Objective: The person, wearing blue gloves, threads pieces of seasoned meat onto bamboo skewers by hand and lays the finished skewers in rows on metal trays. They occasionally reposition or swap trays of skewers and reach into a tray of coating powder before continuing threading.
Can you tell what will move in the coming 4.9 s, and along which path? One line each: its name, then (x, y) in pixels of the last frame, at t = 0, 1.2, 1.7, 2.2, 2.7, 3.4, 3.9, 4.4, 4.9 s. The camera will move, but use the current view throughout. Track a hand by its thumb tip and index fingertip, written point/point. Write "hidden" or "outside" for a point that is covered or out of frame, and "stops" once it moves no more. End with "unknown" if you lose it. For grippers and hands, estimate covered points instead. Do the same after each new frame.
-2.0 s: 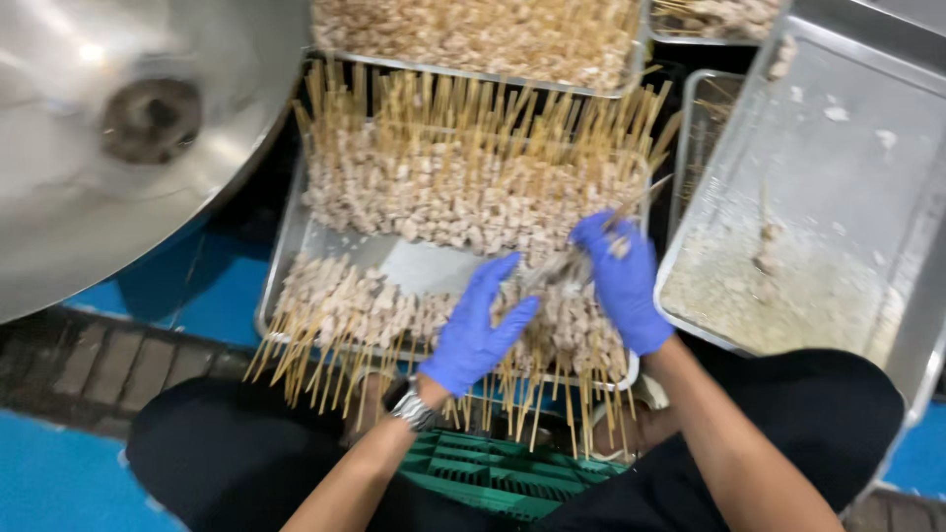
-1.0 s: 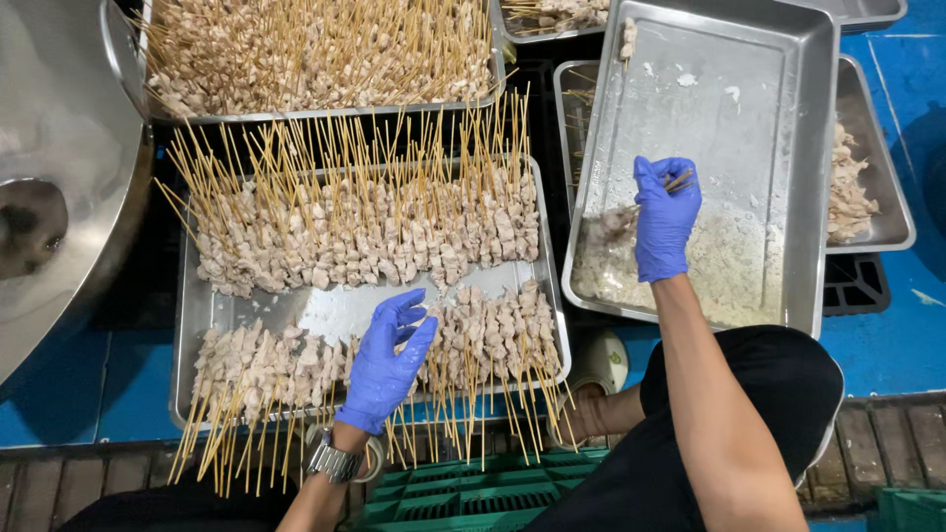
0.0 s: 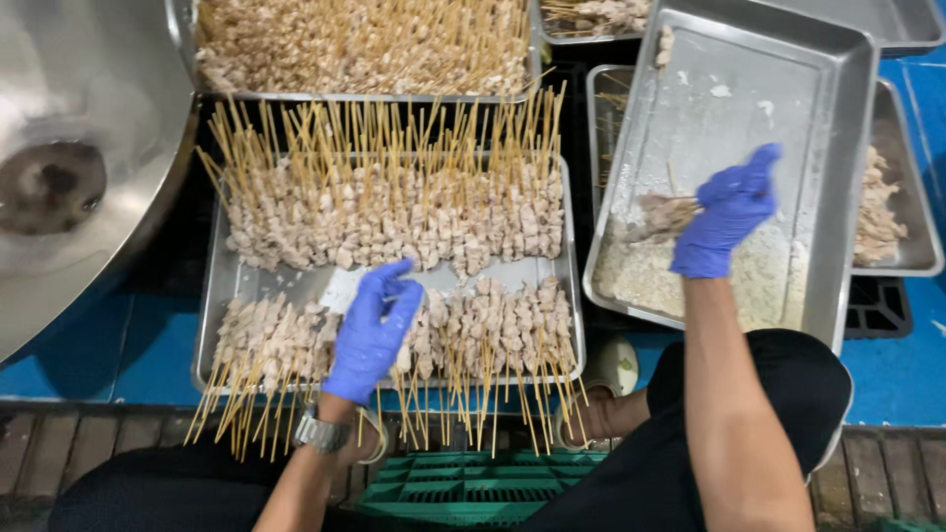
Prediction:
bunch of meat skewers: (673, 214) (57, 484) (68, 467) (94, 450) hidden hidden hidden hidden hidden
bamboo skewer with meat chunks: (640, 237) (640, 237) (640, 237) (640, 237) (640, 237) (566, 337) (657, 364) (518, 411) (170, 527)
pale meat chunk: (656, 252) (656, 252) (656, 252) (656, 252) hidden hidden (619, 373) (500, 369) (101, 519)
left hand: (417, 295)/(407, 265) (65, 431)/(76, 419) (40, 431)/(57, 420) (78, 420)/(90, 402) (75, 435)/(89, 421) (193, 455)/(169, 410) (393, 531)/(382, 475) outside/(311, 481) outside/(125, 482)
right hand: (771, 155)/(733, 189) outside (44, 451)/(85, 437) (95, 431)/(118, 407) (44, 446)/(76, 421) (546, 345)/(569, 343) (686, 354)/(667, 351) (544, 469)/(539, 443) outside/(220, 519)

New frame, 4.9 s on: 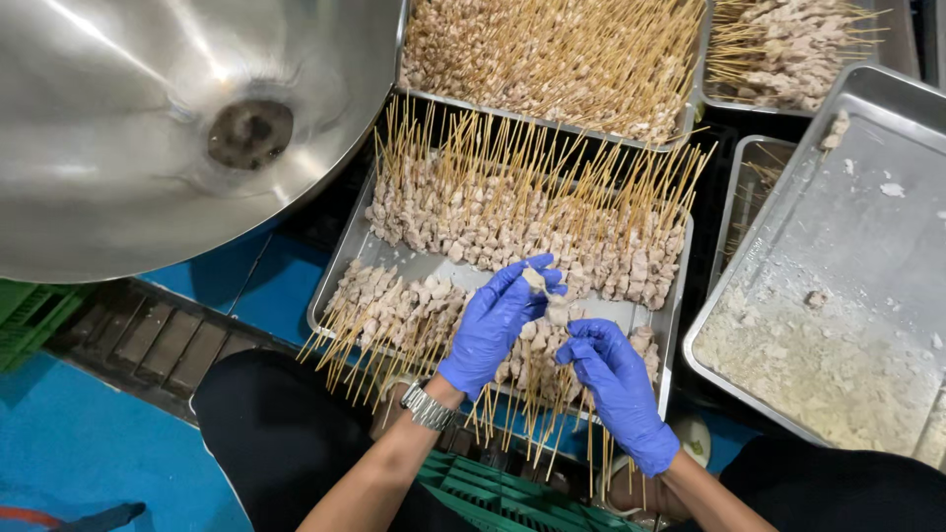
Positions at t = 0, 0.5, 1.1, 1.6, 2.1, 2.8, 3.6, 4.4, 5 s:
bamboo skewer with meat chunks: (559, 312) (527, 309) (541, 313) (538, 311) (539, 305) (520, 309) (541, 299) stops
pale meat chunk: (534, 279) (503, 272) (514, 281) (508, 279) (508, 272) (497, 286) (519, 267) (472, 241) (475, 252)
left hand: (523, 283)/(544, 262) (509, 276)/(526, 271) (511, 294)/(523, 270) (508, 288)/(517, 269) (506, 278)/(525, 257) (483, 263)/(509, 277) (510, 272)/(531, 251) (469, 242)/(485, 221) (465, 252)/(484, 238)
right hand: (578, 344)/(570, 329) (545, 334)/(537, 329) (549, 342)/(545, 333) (546, 340)/(544, 330) (548, 334)/(545, 322) (529, 334)/(527, 326) (549, 320)/(546, 312) stops

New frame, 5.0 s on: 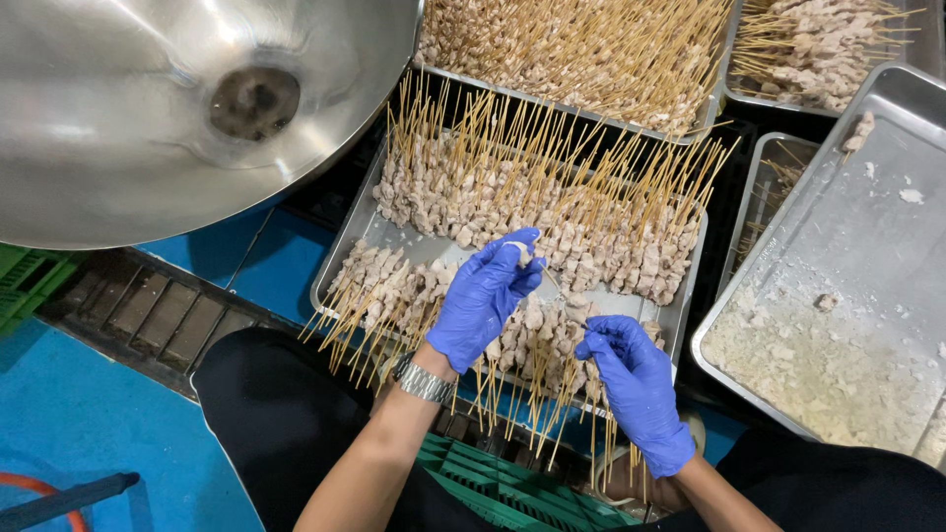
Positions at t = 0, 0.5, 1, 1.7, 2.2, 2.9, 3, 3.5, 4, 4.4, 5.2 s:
bamboo skewer with meat chunks: (576, 307) (575, 308) (576, 310) (556, 314) (556, 320) (559, 333) (560, 336) (543, 331) (554, 327) (630, 296) (894, 283)
pale meat chunk: (519, 251) (523, 258) (536, 267) (525, 280) hidden hidden hidden hidden hidden (619, 268) (910, 262)
small meat piece: (825, 303) (825, 303) (825, 303) (825, 303) (825, 303) (825, 303) (825, 303) (825, 303) (825, 303) (825, 303) (652, 295)
left hand: (507, 251)/(527, 235) (511, 252)/(536, 241) (527, 263)/(541, 254) (502, 252)/(550, 264) (520, 249)/(540, 286) (531, 274)/(564, 304) (539, 279)/(568, 309) (499, 259)/(528, 299) (525, 261)/(543, 308) (555, 276)/(598, 239) (492, 287)/(527, 272)
right hand: (592, 340)/(588, 329) (592, 344)/(589, 326) (594, 347)/(589, 329) (574, 352)/(570, 336) (569, 352)/(560, 342) (572, 354)/(565, 361) (573, 352)/(566, 359) (558, 363)/(554, 367) (568, 365)/(562, 361) (650, 350)/(644, 333) (855, 284)/(854, 292)

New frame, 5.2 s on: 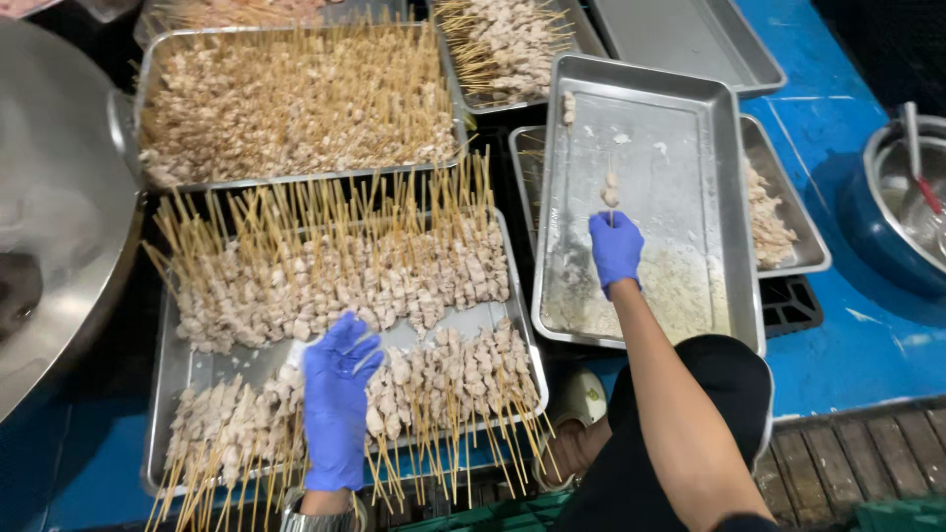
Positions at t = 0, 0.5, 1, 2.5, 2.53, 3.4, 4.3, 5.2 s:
bamboo skewer with meat chunks: (610, 198) (402, 267) (379, 281) (368, 330) (368, 331) (287, 378) (318, 347) (319, 284)
pale meat chunk: (610, 180) (387, 248) (365, 277) (356, 336) (355, 337) hidden hidden (309, 275)
small meat piece: (499, 280) (423, 317) (373, 302) (396, 344) (396, 345) hidden hidden (257, 307)
left hand: (311, 345)/(348, 316) (381, 319)/(384, 298) (317, 299)/(307, 280) (320, 349)/(322, 330) (320, 350)/(323, 331) (208, 336)/(256, 353) (276, 325)/(321, 305) (283, 265)/(317, 260)
right hand: (591, 209)/(596, 215) (394, 308)/(385, 300) (413, 298)/(411, 279) (409, 339)/(396, 319) (407, 340)/(394, 320) (325, 398)/(320, 403) (334, 374)/(328, 369) (564, 271)/(573, 259)

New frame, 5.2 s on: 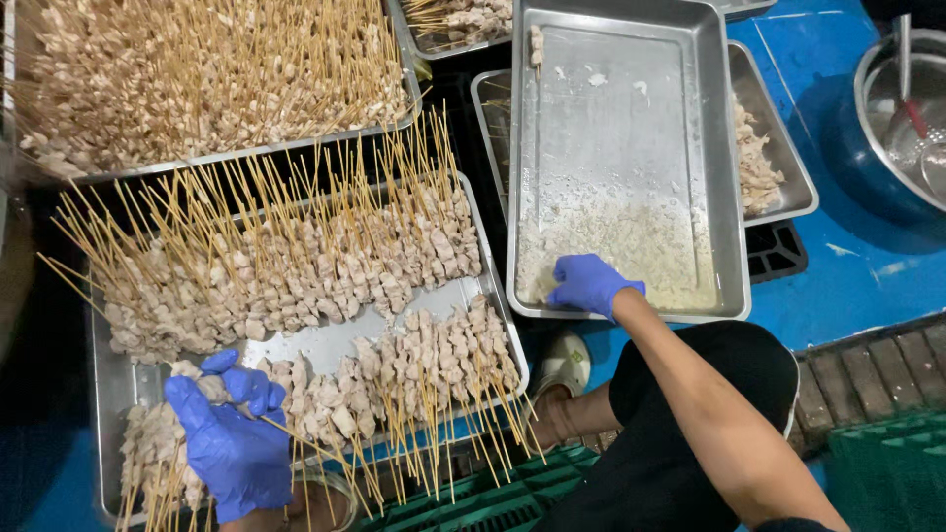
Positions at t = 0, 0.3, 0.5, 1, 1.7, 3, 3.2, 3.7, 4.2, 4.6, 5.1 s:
bamboo skewer with meat chunks: (229, 396) (222, 381) (219, 374) (219, 373) (220, 420) (178, 431) (200, 438) (235, 433) (297, 438) (257, 451) (295, 390)
pale meat chunk: (213, 387) (206, 371) (204, 365) (205, 364) (204, 413) hidden hidden hidden hidden hidden hidden
small meat piece: (186, 369) (179, 354) (179, 348) (179, 348) (177, 393) (136, 403) hidden hidden hidden hidden hidden
tiny meat scrap: hidden hidden hidden (539, 194) hidden (556, 207) (566, 203) (481, 283) (375, 383) (270, 482) (270, 459)
left hand: (167, 387)/(224, 359) (164, 371)/(220, 346) (161, 362)/(218, 339) (164, 362)/(220, 340) (157, 413)/(221, 380) (114, 415)/(188, 386) (138, 418)/(212, 385) (252, 423)/(255, 396) (270, 430)/(297, 412) (222, 440)/(256, 426) (236, 421)/(247, 438)
right hand: (551, 298)/(560, 278) (516, 274)/(519, 248) (508, 252)/(508, 235) (533, 200)/(536, 190) (569, 225)/(562, 223) (542, 212)/(544, 205) (551, 211)/(558, 203) (407, 330)/(410, 310) (294, 523)/(276, 493) (281, 489)/(243, 486) (331, 408)/(332, 388)

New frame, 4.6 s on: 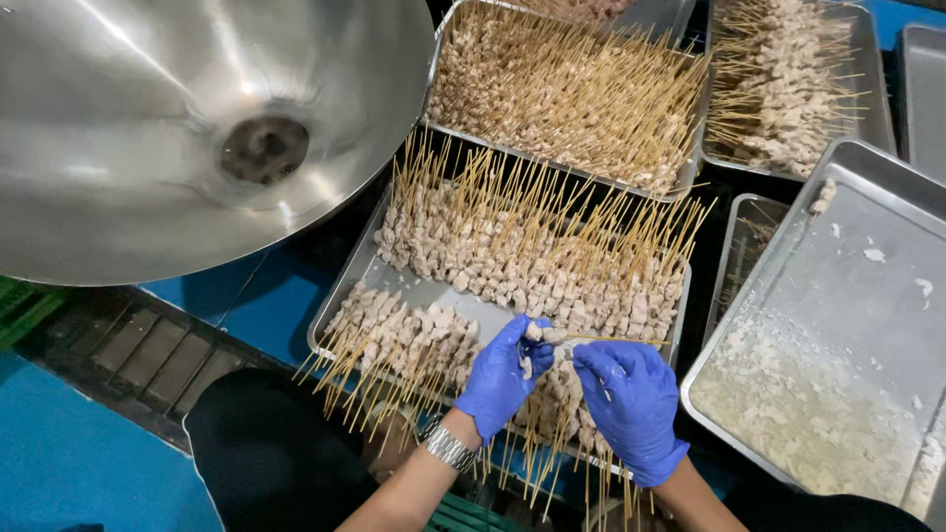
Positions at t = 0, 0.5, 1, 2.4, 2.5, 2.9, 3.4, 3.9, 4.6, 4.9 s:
bamboo skewer with meat chunks: (559, 335) (590, 317) (555, 340) (566, 356) (572, 347) (778, 297) (791, 382) (666, 365) (645, 348) (653, 347)
pale meat chunk: hidden hidden (548, 329) hidden hidden (783, 281) hidden hidden (642, 348) (649, 344)
small meat piece: hidden hidden (534, 310) hidden hidden (793, 254) (773, 352) (703, 344) (618, 335) (627, 331)
tiny meat scrap: (526, 365) (503, 357) hidden hidden hidden hidden hidden (602, 356) (597, 319) (602, 323)
left hand: (517, 318)/(540, 325) (498, 318)/(499, 333) (488, 310)/(545, 310) (534, 346)/(542, 342) (519, 333)/(527, 330) (672, 393)/(666, 383) (714, 385)/(728, 392) (595, 359)/(600, 352) (592, 328)/(598, 303) (595, 331)/(601, 314)
right hand: (580, 364)/(581, 342) (609, 343)/(614, 332) (547, 369)/(559, 346) (598, 358)/(585, 356) (618, 348)/(606, 347) (738, 329)/(728, 319) (792, 426)/(782, 415) (682, 390)/(681, 375) (680, 378)/(676, 352) (685, 379)/(682, 351)

